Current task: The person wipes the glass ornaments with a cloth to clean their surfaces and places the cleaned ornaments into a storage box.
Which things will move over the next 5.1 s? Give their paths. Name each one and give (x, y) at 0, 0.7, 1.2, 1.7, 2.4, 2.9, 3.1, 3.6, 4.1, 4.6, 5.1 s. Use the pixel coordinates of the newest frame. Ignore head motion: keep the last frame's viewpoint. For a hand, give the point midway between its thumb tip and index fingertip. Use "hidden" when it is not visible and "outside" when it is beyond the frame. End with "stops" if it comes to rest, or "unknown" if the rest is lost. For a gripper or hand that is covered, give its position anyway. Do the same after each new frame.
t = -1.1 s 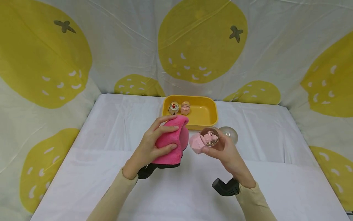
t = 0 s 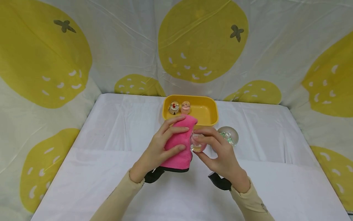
pink cleaning cloth: (179, 144) (183, 147) (182, 146) (178, 144) (180, 146) (183, 148) (180, 147) (183, 147) (179, 148) (183, 150) (181, 147)
left hand: (190, 139) (195, 148) (193, 145) (189, 140) (190, 140) (194, 148) (189, 142) (193, 148) (190, 143) (192, 145) (193, 145)

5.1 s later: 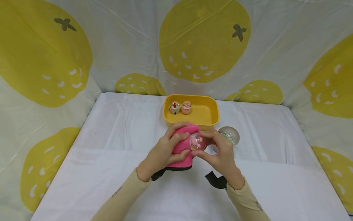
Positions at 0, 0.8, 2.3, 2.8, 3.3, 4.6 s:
pink cleaning cloth: (182, 147) (178, 147) (172, 144) (165, 143) (164, 145) (165, 148)
small pink snow globe: (196, 142) (192, 142) (204, 137) (208, 125) (204, 108) (198, 103)
left hand: (194, 145) (189, 142) (184, 141) (176, 138) (175, 140) (177, 142)
right hand: (201, 144) (197, 142) (211, 131) (214, 119) (211, 101) (203, 99)

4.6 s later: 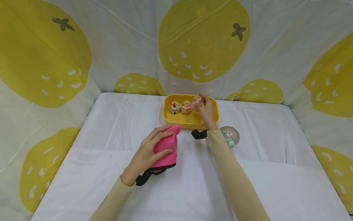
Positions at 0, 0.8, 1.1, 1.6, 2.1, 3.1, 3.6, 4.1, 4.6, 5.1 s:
right hand: (202, 99) (200, 101) (201, 102) (200, 103) (202, 99) (227, 90) (250, 111) (247, 136) (237, 145) (229, 145)

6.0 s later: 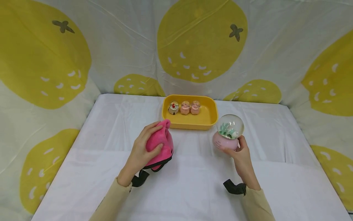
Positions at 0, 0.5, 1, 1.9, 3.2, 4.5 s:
pink cleaning cloth: (159, 145) (159, 137) (178, 141) (182, 140) (181, 141) (178, 137)
large snow globe with green figure and pink base: (228, 133) (204, 142) (192, 144) (193, 140) (191, 142) (189, 137)
left hand: (166, 136) (163, 130) (194, 142) (195, 139) (192, 139) (189, 135)
right hand: (231, 140) (216, 143) (199, 143) (202, 139) (205, 140) (202, 143)

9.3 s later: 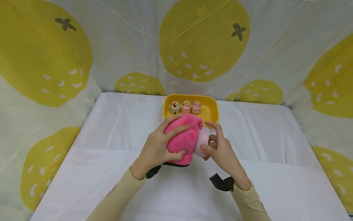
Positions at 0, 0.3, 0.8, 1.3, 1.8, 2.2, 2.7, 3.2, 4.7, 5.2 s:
pink cleaning cloth: (182, 139) (181, 140) (186, 139) (184, 143) (178, 140) (172, 137) (176, 138) (184, 136) (182, 139) (184, 138)
large snow globe with green figure and pink base: (192, 140) (190, 140) (195, 143) (196, 158) (197, 157) (205, 148) (206, 141) (202, 139) (199, 143) (200, 141)
left hand: (190, 139) (191, 140) (195, 143) (193, 144) (188, 139) (181, 136) (186, 135) (196, 137) (194, 133) (195, 139)
right hand: (204, 137) (202, 142) (207, 139) (201, 144) (202, 143) (216, 140) (216, 141) (212, 140) (200, 145) (205, 135)

